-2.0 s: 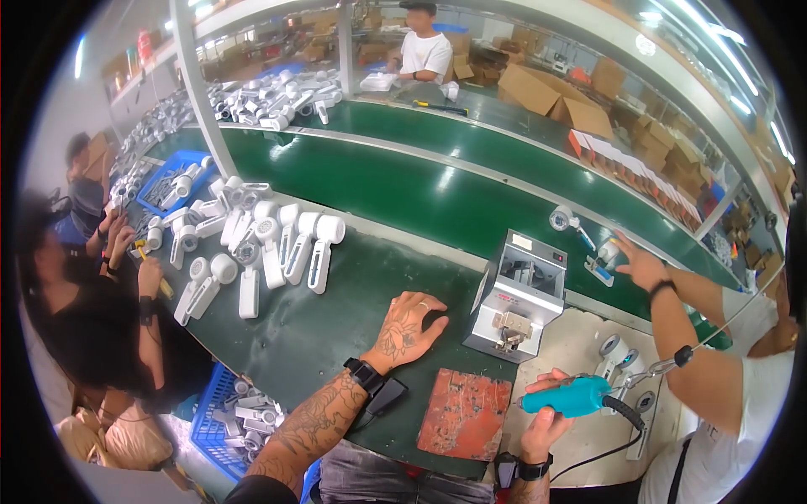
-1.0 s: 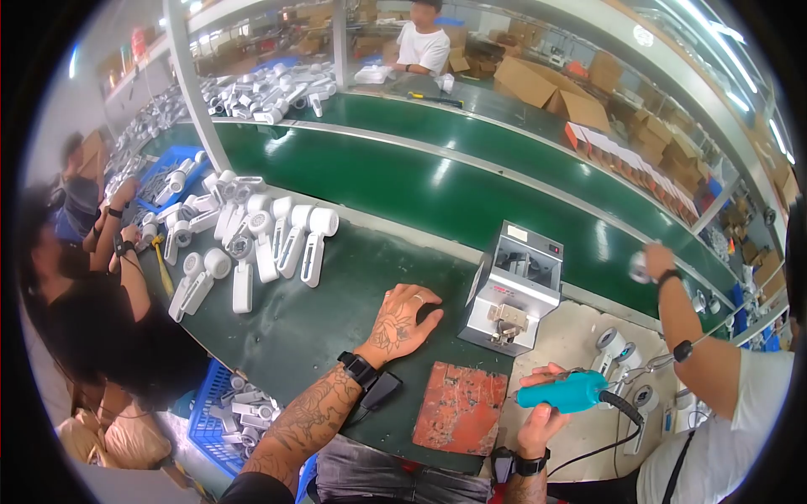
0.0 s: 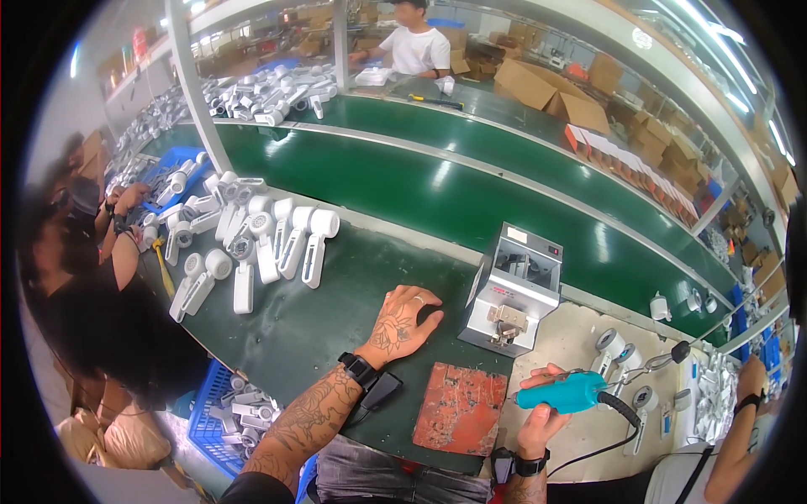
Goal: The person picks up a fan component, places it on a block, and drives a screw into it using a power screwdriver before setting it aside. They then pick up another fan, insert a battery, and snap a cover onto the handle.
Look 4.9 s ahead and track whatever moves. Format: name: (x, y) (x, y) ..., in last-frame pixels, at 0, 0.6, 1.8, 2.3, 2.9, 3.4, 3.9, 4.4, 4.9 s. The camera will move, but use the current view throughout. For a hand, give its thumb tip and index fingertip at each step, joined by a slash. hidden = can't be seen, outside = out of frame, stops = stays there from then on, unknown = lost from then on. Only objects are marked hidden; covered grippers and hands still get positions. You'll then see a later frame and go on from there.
right hand: (546, 407)/(552, 364) (546, 408)/(552, 365) (541, 407)/(552, 366) (545, 408)/(552, 365) (537, 404)/(549, 367) (528, 399)/(546, 371) (535, 397)/(549, 366) (537, 395)/(561, 361) (539, 405)/(545, 365)

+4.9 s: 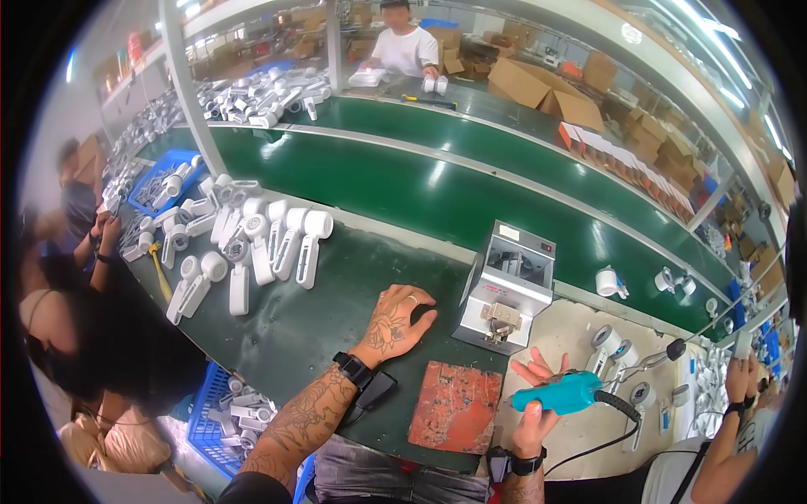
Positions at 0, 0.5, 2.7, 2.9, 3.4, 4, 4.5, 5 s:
teal power screwdriver: (560, 394) (560, 397) (597, 455) (628, 425) (563, 289) (582, 353) (567, 357) (582, 320)
white handheld fan: (601, 346) (601, 346) (583, 392) (522, 406) (481, 398) (495, 392) stops
left hand: (432, 314)/(430, 304) (432, 313)/(431, 303) (559, 391)/(557, 378) (496, 409)/(502, 392) (485, 412)/(497, 383) stops
right hand: (534, 403)/(540, 363) (531, 401)/(539, 365) (574, 462)/(579, 436) (631, 431)/(612, 395) (538, 281)/(526, 280) (561, 345)/(545, 335) (541, 354)/(529, 354) (554, 308)/(539, 309)

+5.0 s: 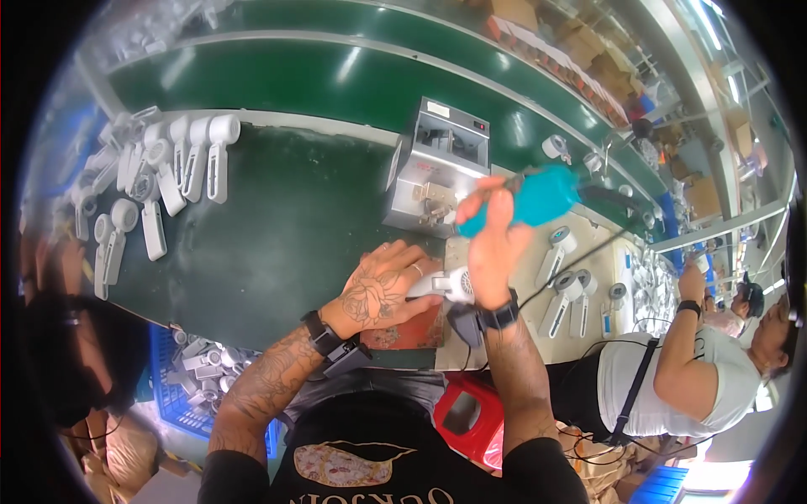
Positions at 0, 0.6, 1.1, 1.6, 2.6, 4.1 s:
teal power screwdriver: (527, 202) (544, 246) (522, 270) (541, 291) (557, 363) (515, 201)
white handheld fan: (443, 285) (443, 282) (437, 283) (445, 304) (225, 183) (225, 183)
white handheld fan: (555, 256) hidden hidden hidden (555, 244) (438, 282)
left hand: (434, 301)/(438, 268) (428, 290)/(438, 267) (429, 293)/(439, 267) (427, 308)/(435, 290) (558, 261)/(546, 244) (431, 295)/(440, 266)
right hand: (497, 188)/(477, 189) (514, 238)/(489, 224) (504, 268)/(482, 259) (552, 288)/(519, 273) (544, 377)/(520, 340) (490, 191)/(470, 192)

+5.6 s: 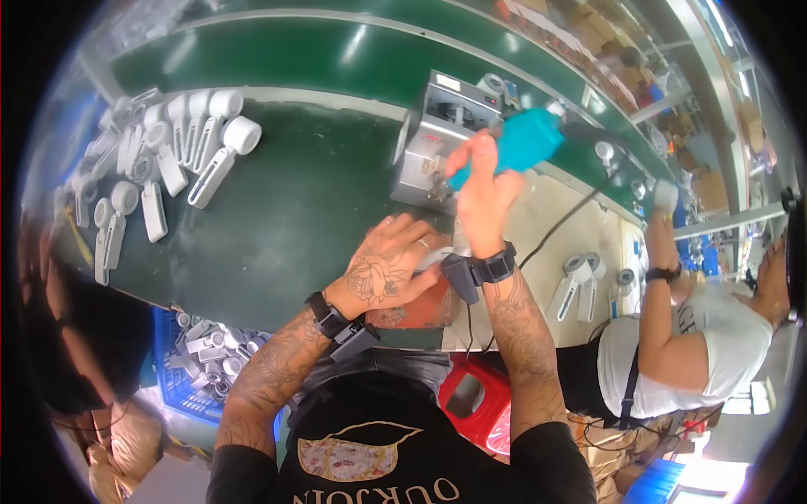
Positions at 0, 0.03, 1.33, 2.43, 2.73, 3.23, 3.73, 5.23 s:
teal power screwdriver: (513, 146) (504, 146) (544, 247) (598, 311) (563, 301) (560, 311) (551, 312) (516, 235)
white handheld fan: (436, 258) (434, 258) (449, 261) (444, 296) (298, 203) (269, 162) (251, 179) (251, 179)
white handheld fan: hidden hidden hidden (570, 253) (570, 253) (570, 253) (570, 253) (327, 271)
left hand: (435, 267)/(444, 243) (433, 266)/(442, 242) (436, 267)/(446, 243) (423, 306)/(429, 283) (290, 227)/(280, 206) (259, 187)/(247, 171) (340, 180)/(329, 152) (305, 266)/(340, 258)
right hand: (487, 139)/(469, 141) (480, 139)/(463, 143) (529, 241)/(505, 224) (617, 302)/(576, 281) (571, 304)/(538, 282) (543, 315)/(524, 288) (497, 322)/(509, 294) (486, 311)/(495, 304)

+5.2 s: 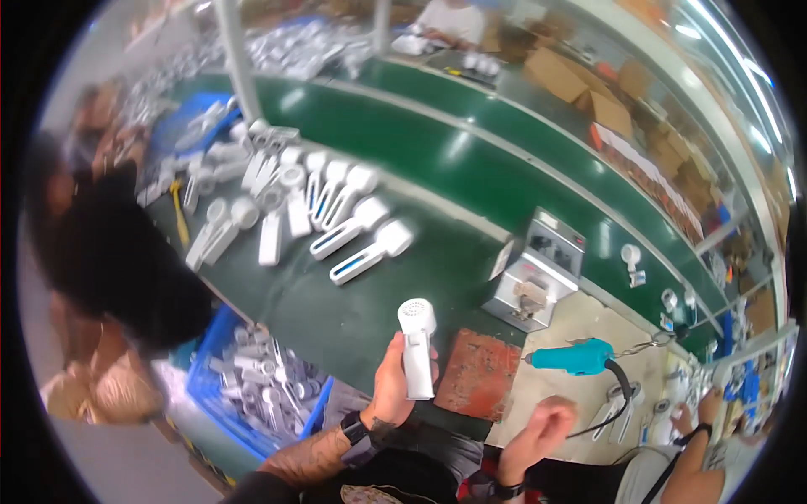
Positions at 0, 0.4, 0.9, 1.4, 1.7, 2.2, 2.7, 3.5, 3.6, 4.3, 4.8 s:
white handheld fan: (417, 345) (420, 336) (420, 339) (415, 337) (416, 338) (409, 339) (425, 322) (491, 304) (496, 319) (502, 345) (482, 324)
white fan handle cover: (419, 372) (431, 361) (442, 373) (417, 370) (423, 367) (431, 370) (451, 360) (519, 362) (540, 358) (538, 356) (531, 369)
left hand: (400, 335)/(429, 338) (403, 340)/(436, 337) (404, 338)/(439, 335) (399, 343)/(433, 338) (409, 342)/(435, 339) (412, 343)/(431, 337) (426, 327)/(443, 318) (486, 315)/(503, 311) (489, 329)/(505, 327) (494, 355)/(508, 349) (481, 323)/(499, 329)
right hand: (536, 407)/(545, 403) (425, 370)/(442, 336) (434, 368)/(435, 355) (418, 369)/(419, 351) (426, 370)/(425, 350) (427, 367)/(431, 352) (443, 356)/(448, 339) (499, 350)/(519, 335) (516, 349)/(543, 328) (514, 341)/(540, 314) (531, 374)/(535, 345)

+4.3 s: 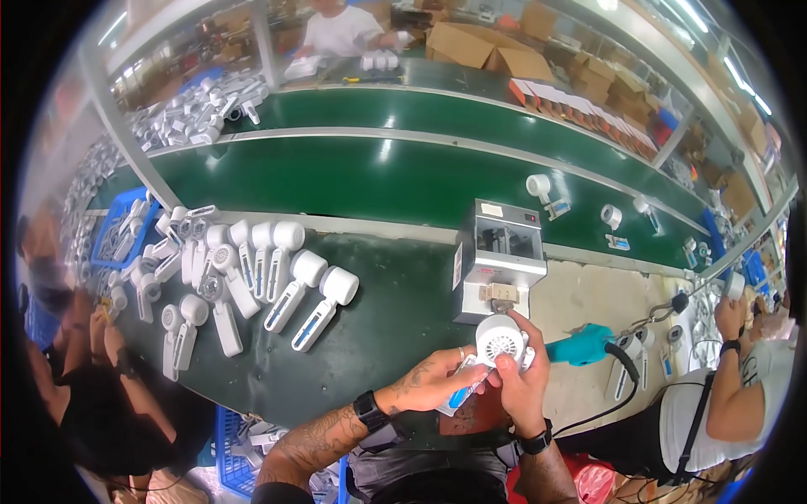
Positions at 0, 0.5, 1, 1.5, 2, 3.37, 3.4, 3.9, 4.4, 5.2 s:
white handheld fan: (485, 362) (457, 349) (474, 393) (487, 418) (486, 416) (461, 406) (460, 404) (465, 406) (471, 396) (470, 398)
white fan handle cover: (526, 359) (523, 377) (521, 415) (524, 399) (525, 414) (507, 441) (502, 442) (497, 439) (509, 425) (509, 426)
left hand: (481, 373)/(495, 359) (456, 349)/(478, 344) (477, 393)/(494, 379) (488, 434)/(501, 421) (492, 439)/(500, 427) (465, 415)/(477, 397) (463, 414)/(475, 396) (469, 413)/(478, 395) (477, 403)/(483, 384) (476, 402)/(483, 384)
right hand: (496, 355)/(515, 315) (523, 385)/(519, 349) (509, 421)/(518, 389) (505, 401)/(512, 363) (509, 403)/(505, 370) (486, 441)/(497, 406) (482, 444)/(494, 408) (475, 443)/(486, 408) (488, 431)/(493, 401) (490, 432)/(494, 402)

